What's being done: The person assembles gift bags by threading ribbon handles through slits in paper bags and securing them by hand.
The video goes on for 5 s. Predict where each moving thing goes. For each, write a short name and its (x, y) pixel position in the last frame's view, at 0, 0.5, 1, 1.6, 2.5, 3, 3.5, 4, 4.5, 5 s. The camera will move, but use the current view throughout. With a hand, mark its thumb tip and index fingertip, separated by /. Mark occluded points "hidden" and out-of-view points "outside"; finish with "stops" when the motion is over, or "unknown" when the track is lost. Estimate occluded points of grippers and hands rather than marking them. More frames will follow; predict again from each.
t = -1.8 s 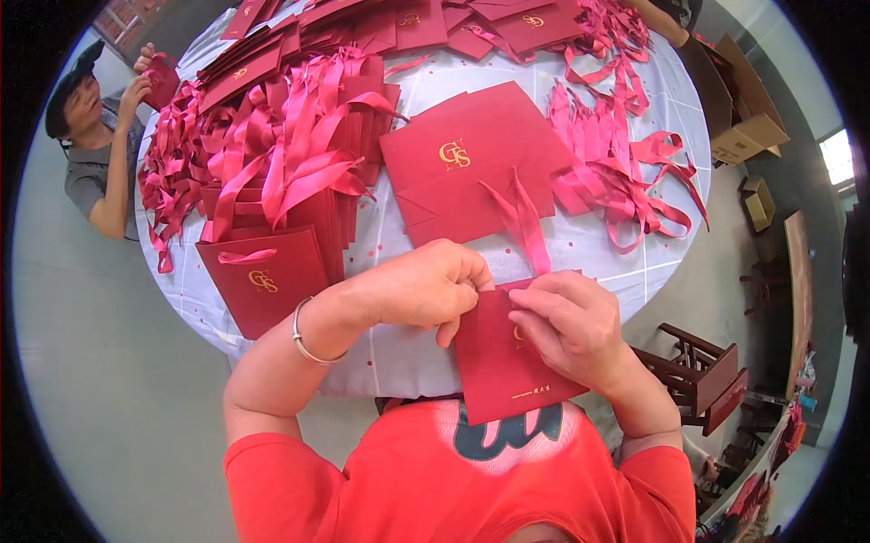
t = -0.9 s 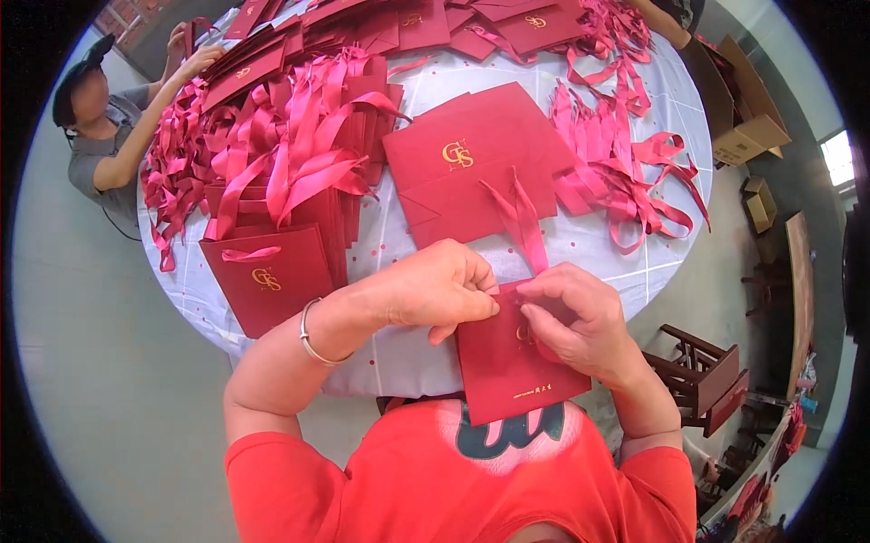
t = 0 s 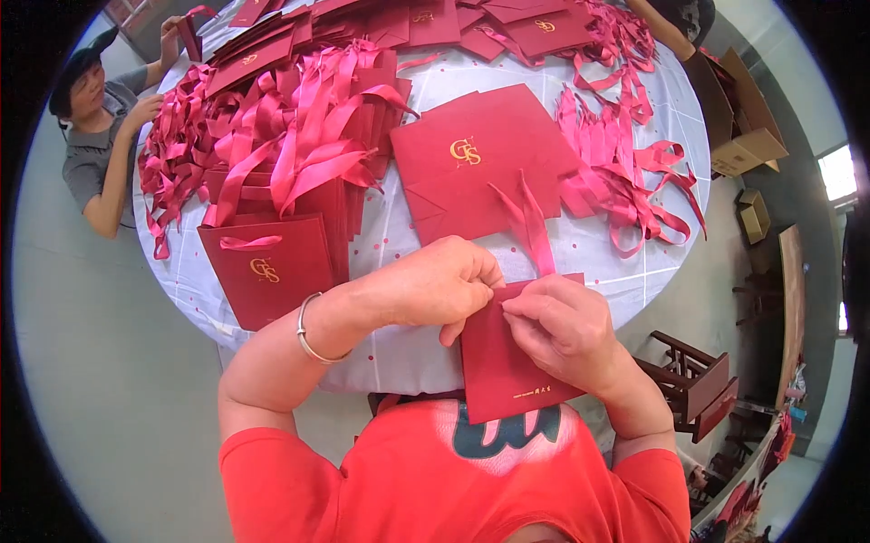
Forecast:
red paper gift bag with gold logo: (522, 350) (521, 352) (526, 359) (533, 364) (524, 349) (529, 362) (531, 377) (519, 376) (406, 234) (276, 293)
pink satin ribbon handle: (523, 323) (506, 311) (510, 305) (541, 349) (525, 297) (522, 305) (528, 323) (511, 320) (469, 99) (260, 249)
left hand: (476, 295)/(495, 305) (475, 299)/(493, 307) (481, 299)/(488, 304) (477, 320)/(479, 304) (462, 278)/(432, 280) (498, 288)/(449, 291) (515, 287)/(517, 299) (488, 227)/(500, 240) (133, 209)/(132, 153) (281, 304)/(223, 263)
right hand: (515, 314)/(516, 306) (507, 309)/(508, 299) (505, 307)/(521, 288) (496, 318)/(481, 308) (583, 266)/(595, 271) (570, 308)/(576, 288) (572, 319)/(571, 291) (560, 310)/(559, 286) (549, 202)/(564, 163) (345, 302)/(365, 227)

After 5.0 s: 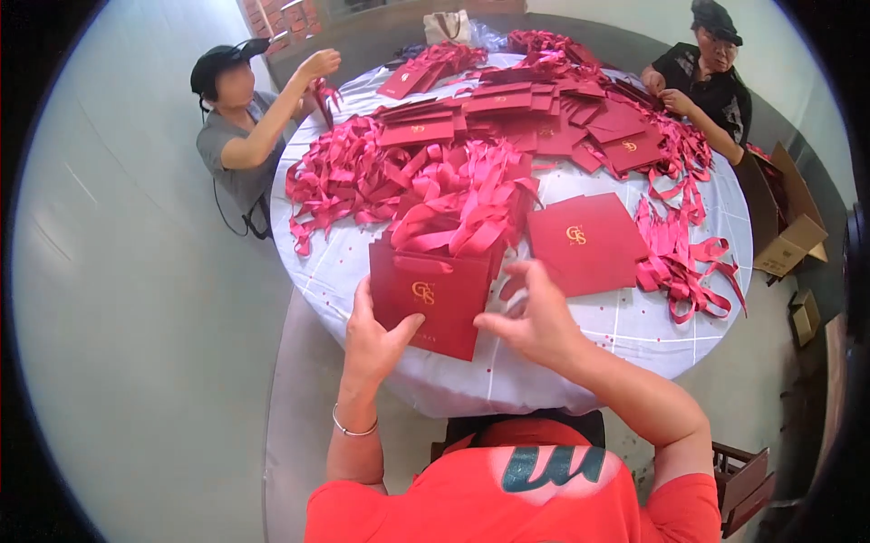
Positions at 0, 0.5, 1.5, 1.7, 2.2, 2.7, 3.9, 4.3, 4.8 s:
red paper gift bag with gold logo: (428, 300) (431, 236) (429, 252) stops
pink satin ribbon handle: (423, 266) (432, 199) (431, 220) stops
red paper gift bag with gold logo: (585, 247) (585, 247) (592, 256) (582, 261) (583, 280) (580, 299) (580, 300) (588, 323) (592, 323)
pink satin ribbon handle: hidden hidden hidden hidden (734, 263) (724, 250) (711, 241) (659, 371) hidden
left hand: (417, 316)/(375, 272) (416, 244)/(405, 207) (562, 275)/(572, 223) (557, 264)/(561, 215) (558, 277)/(565, 230) (560, 290)/(561, 245) (579, 289)/(571, 269) (604, 318)/(605, 295) (584, 307)/(581, 292)
right hand: (480, 320)/(505, 272) (459, 267)/(475, 239) (576, 278)/(594, 209) (569, 281)/(588, 211) (571, 289)/(587, 228) (708, 252)/(708, 246) (713, 267)/(713, 273) (705, 405)/(709, 390) (721, 422)/(722, 413)

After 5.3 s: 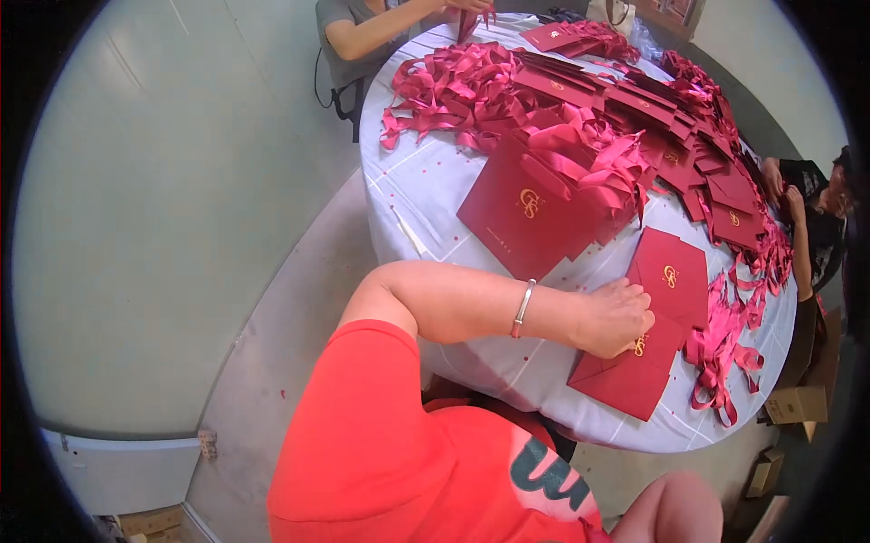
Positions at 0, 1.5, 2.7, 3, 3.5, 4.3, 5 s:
red paper gift bag with gold logo: (629, 361) (620, 364) (608, 339) (606, 341) (624, 360) stops
left hand: (627, 345)/(634, 327) (612, 344)/(623, 324) (612, 313)/(632, 299) (606, 316)/(628, 302) (617, 341)/(633, 322) stops
right hand: (677, 501)/(679, 497) (583, 512)/(569, 528) (535, 540)/(527, 541) (507, 542)/outside outside outside outside

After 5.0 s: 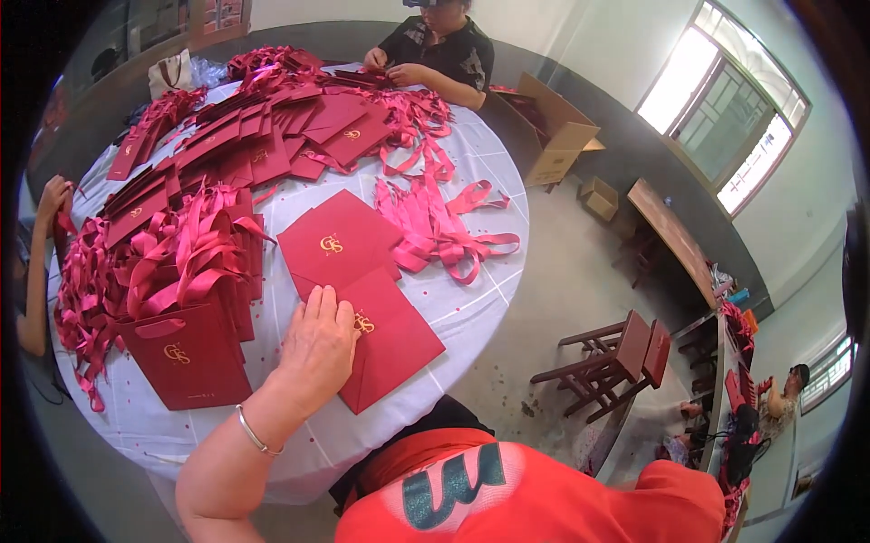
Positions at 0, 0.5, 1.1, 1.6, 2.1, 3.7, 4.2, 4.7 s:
red paper gift bag with gold logo: (379, 338) (378, 338) (378, 339) (376, 352) (374, 365) (376, 385) stops
pink satin ribbon handle: hidden hidden (591, 395) (471, 337) (468, 317) (470, 308) (472, 308) (478, 311)
left hand: (353, 334)/(344, 312) (353, 333)/(343, 313) (356, 331)/(347, 319) (352, 333)/(345, 296) (349, 335)/(349, 314) (363, 350)/(372, 346) (358, 357)/(371, 352) (365, 355)/(371, 349)
right hand: (582, 485)/(587, 491) (583, 485)/(590, 490) (563, 359)/(567, 361) (381, 281)/(372, 275) (389, 306)/(384, 294) (389, 339)/(389, 325) (396, 347)/(394, 333) (401, 332)/(398, 323)

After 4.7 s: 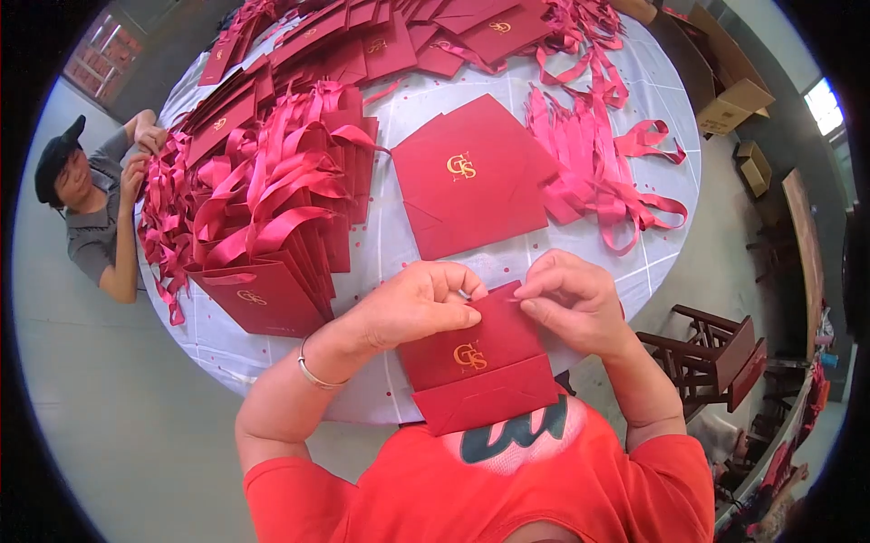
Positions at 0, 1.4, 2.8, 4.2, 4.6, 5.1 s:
left hand: (474, 321)/(482, 314) (474, 317)/(493, 318) (474, 320)/(493, 328) (478, 317)/(486, 314) (471, 316)/(487, 302) (469, 317)/(489, 305)
right hand: (524, 303)/(523, 293) (520, 297)/(519, 284) (525, 307)/(525, 300) (525, 313)/(523, 293) (511, 331)/(511, 324) (503, 319)/(510, 308)

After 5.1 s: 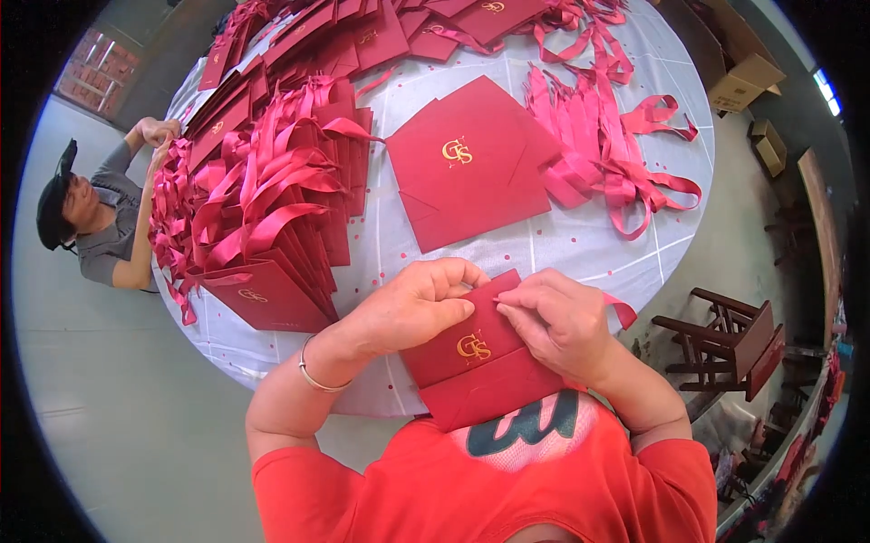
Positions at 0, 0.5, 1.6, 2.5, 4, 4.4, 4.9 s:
red paper gift bag with gold logo: (481, 354) (484, 355) (485, 372) (484, 359) (513, 352) stops
pink satin ribbon handle: (618, 310) (617, 309) (546, 349) (533, 313) (530, 277) stops
left hand: (472, 307)/(493, 293) (474, 305)/(493, 296) (486, 340)/(484, 316) (483, 301)/(483, 287) (466, 301)/(479, 287) (466, 302)/(478, 307) (470, 303)/(481, 311)
right hand: (507, 308)/(513, 297) (503, 309)/(505, 304) (495, 311)/(478, 301) (550, 334)/(562, 320) (539, 277)/(529, 264) (536, 273)/(530, 261) (537, 266)/(527, 252)

